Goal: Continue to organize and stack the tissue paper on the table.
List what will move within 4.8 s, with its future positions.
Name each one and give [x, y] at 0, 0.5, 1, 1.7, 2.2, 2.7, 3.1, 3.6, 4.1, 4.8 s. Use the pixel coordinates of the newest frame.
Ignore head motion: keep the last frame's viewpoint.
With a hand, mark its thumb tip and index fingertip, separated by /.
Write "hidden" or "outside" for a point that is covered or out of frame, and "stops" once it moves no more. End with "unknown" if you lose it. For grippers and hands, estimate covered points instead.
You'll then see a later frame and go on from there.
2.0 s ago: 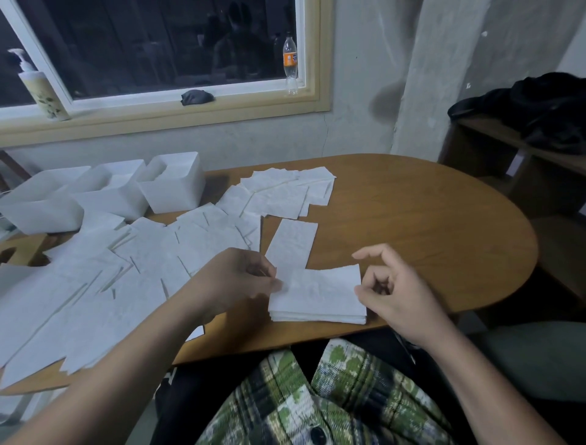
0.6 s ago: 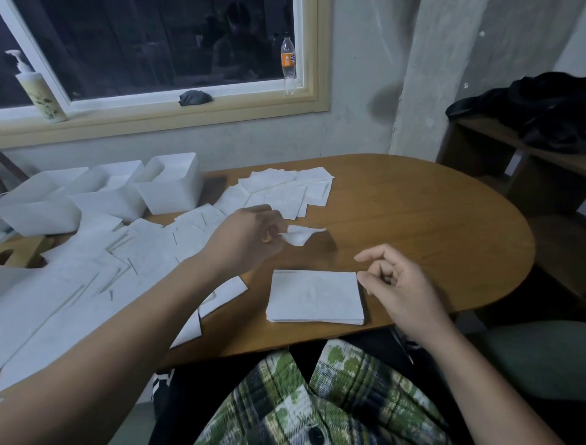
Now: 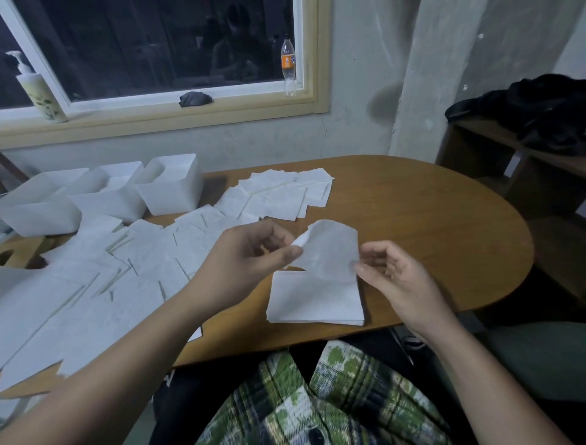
white tissue sheet: [326, 250] [327, 281] [326, 293] [318, 275] [313, 290] [315, 297] stops
white tissue sheet: [277, 202] [277, 202] [277, 202] [277, 202] [277, 202] [277, 202] [277, 202] [282, 211] [299, 226] [326, 255]
left hand: [297, 248]/[293, 254] [279, 271]/[283, 263] [296, 285]/[288, 278] [298, 263]/[295, 266] [291, 268]/[282, 270] [279, 264]/[272, 262] [284, 224]/[284, 219] [285, 232]/[288, 225] [284, 229]/[285, 224] [289, 236]/[287, 240]
right hand: [357, 268]/[358, 254] [360, 273]/[366, 252] [358, 276]/[360, 258] [354, 267]/[357, 247] [350, 288]/[354, 266] [353, 290]/[353, 273] [355, 272]/[356, 264] [355, 274]/[358, 267] [357, 270]/[361, 263] [365, 259]/[369, 269]

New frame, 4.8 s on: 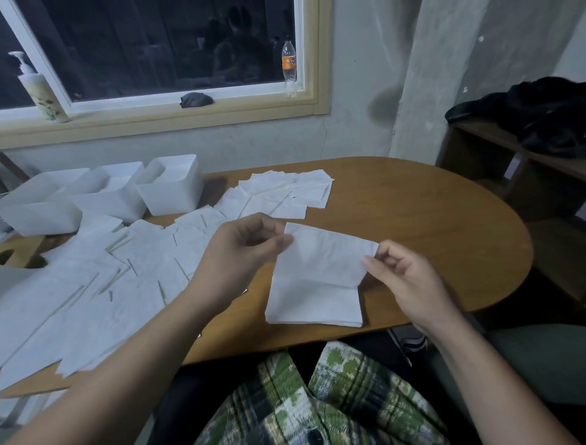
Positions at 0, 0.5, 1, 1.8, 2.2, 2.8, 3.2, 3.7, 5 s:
white tissue sheet: [324, 256] [315, 290] [314, 296] [314, 298] [314, 298] [314, 298] [314, 298] [314, 298] hidden
white tissue sheet: [287, 209] [287, 209] [287, 209] [291, 212] [300, 233] [313, 225] [333, 229] [338, 255] [315, 293]
left hand: [288, 237]/[287, 241] [279, 272]/[270, 279] [276, 272]/[268, 269] [292, 226]/[289, 213] [291, 244]/[293, 238] [295, 235]/[300, 226] [311, 241]/[314, 231] [315, 228]/[311, 239] [283, 245]/[281, 249]
right hand: [364, 261]/[368, 270] [350, 285]/[354, 260] [349, 291]/[349, 268] [349, 283]/[351, 275] [349, 283]/[351, 275] [352, 278]/[354, 263] [351, 271]/[353, 250] [361, 275]/[367, 282] [350, 282]/[354, 265]

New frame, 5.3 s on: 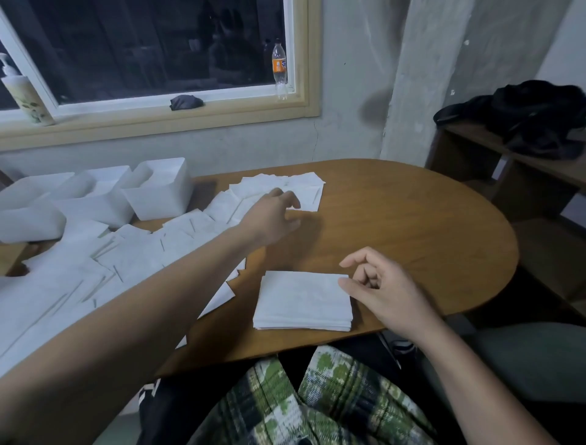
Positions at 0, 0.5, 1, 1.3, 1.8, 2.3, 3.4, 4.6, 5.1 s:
loose bunch of white tissues: [276, 188] [282, 192] [310, 220] [313, 229] [281, 224] stops
white tissue sheet: hidden hidden [320, 241] [315, 255] [318, 255] [322, 245] [308, 277] [304, 297] [304, 297]
white tissue sheet: hidden hidden hidden hidden hidden hidden [323, 239] [316, 254] [319, 230]
white tissue sheet: hidden hidden [347, 220] [356, 240] [351, 240] stops
left hand: [298, 220]/[297, 207] [289, 199]/[273, 190] [306, 230]/[300, 219] [308, 246]/[305, 229] [296, 263]/[294, 258] [296, 234]/[300, 229] [269, 272]/[265, 287] [263, 289]/[261, 279] [258, 288]/[259, 280]
right hand: [342, 280]/[344, 270] [346, 277]/[347, 269] [347, 275]/[349, 267] [347, 274]/[349, 269] [348, 275]/[349, 270] [349, 270]/[355, 257] [350, 289]/[357, 265] [330, 263]/[330, 262] [316, 241]/[320, 245]

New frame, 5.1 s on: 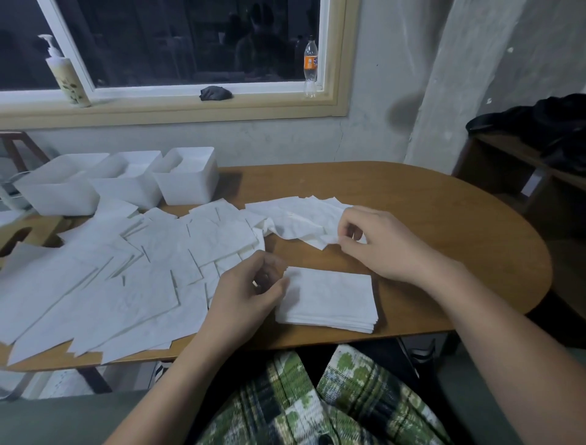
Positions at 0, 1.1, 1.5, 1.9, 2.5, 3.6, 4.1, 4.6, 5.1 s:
white tissue sheet: [348, 229] [327, 287] [327, 295] [327, 295] [327, 295] hidden hidden hidden hidden
white tissue sheet: [376, 243] [376, 243] [376, 243] [370, 246] [359, 241] [327, 282] [326, 293] [326, 296] [322, 297]
left hand: [282, 281]/[285, 273] [289, 275]/[283, 286] [291, 282]/[279, 279] [286, 278]/[279, 279] [288, 280]/[283, 278] [290, 265]/[277, 278] [289, 269]/[277, 258] [307, 288]/[292, 278] [300, 291]/[301, 285]
right hand: [344, 240]/[348, 244] [368, 288]/[369, 264] [370, 292]/[373, 284] [386, 274]/[388, 268] [387, 255]/[390, 260] [371, 264]/[375, 246] [366, 272]/[372, 263] [350, 301]/[360, 267] [347, 297]/[356, 263]

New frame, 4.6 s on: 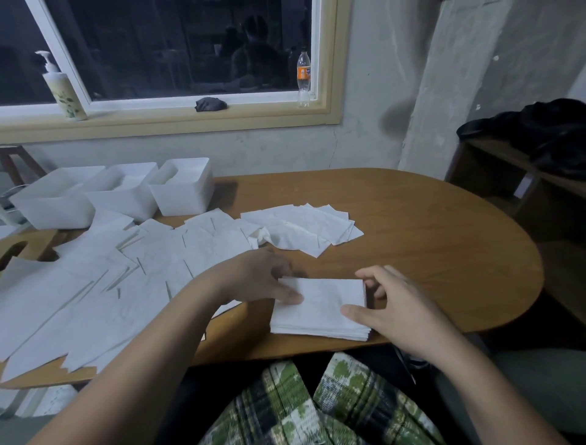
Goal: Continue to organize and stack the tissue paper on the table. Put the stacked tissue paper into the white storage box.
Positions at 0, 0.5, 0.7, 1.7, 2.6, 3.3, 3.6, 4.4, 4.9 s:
stack of white tissues: [320, 308] [317, 310] [314, 304] [316, 287] [292, 254] [121, 174] [71, 174] [69, 188] [86, 187]
left hand: [302, 296]/[287, 287] [295, 300]/[296, 293] [294, 292]/[293, 282] [275, 247]/[286, 256] [278, 243]/[278, 228] [94, 182]/[90, 173] [43, 176]/[41, 172] [50, 190]/[55, 178] [78, 196]/[95, 180]
right hand: [344, 309]/[354, 274] [341, 305]/[350, 270] [335, 306]/[344, 268] [351, 253]/[340, 267] [322, 239]/[328, 237] [133, 151]/[136, 151] [72, 149]/[84, 150] [82, 162]/[75, 161] [95, 169]/[95, 167]

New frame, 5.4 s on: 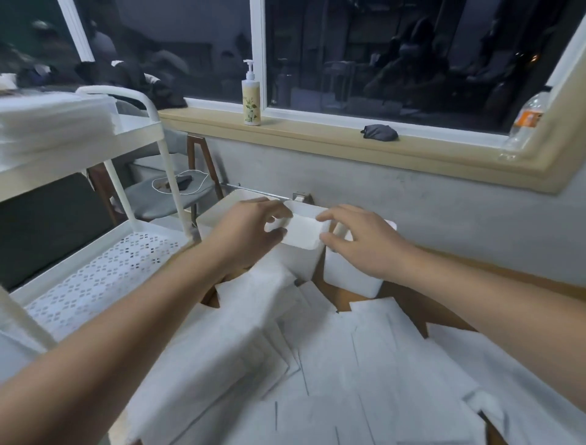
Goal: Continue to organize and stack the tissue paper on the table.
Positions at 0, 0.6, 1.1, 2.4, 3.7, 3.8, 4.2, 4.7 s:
loose bunch of white tissues: [508, 385] [508, 385] [508, 385] [563, 426] hidden hidden hidden hidden
left hand: [283, 228]/[289, 215] [452, 377]/[454, 346] outside outside outside outside outside outside
right hand: [324, 232]/[317, 219] [492, 387]/[478, 359] outside outside outside outside outside outside

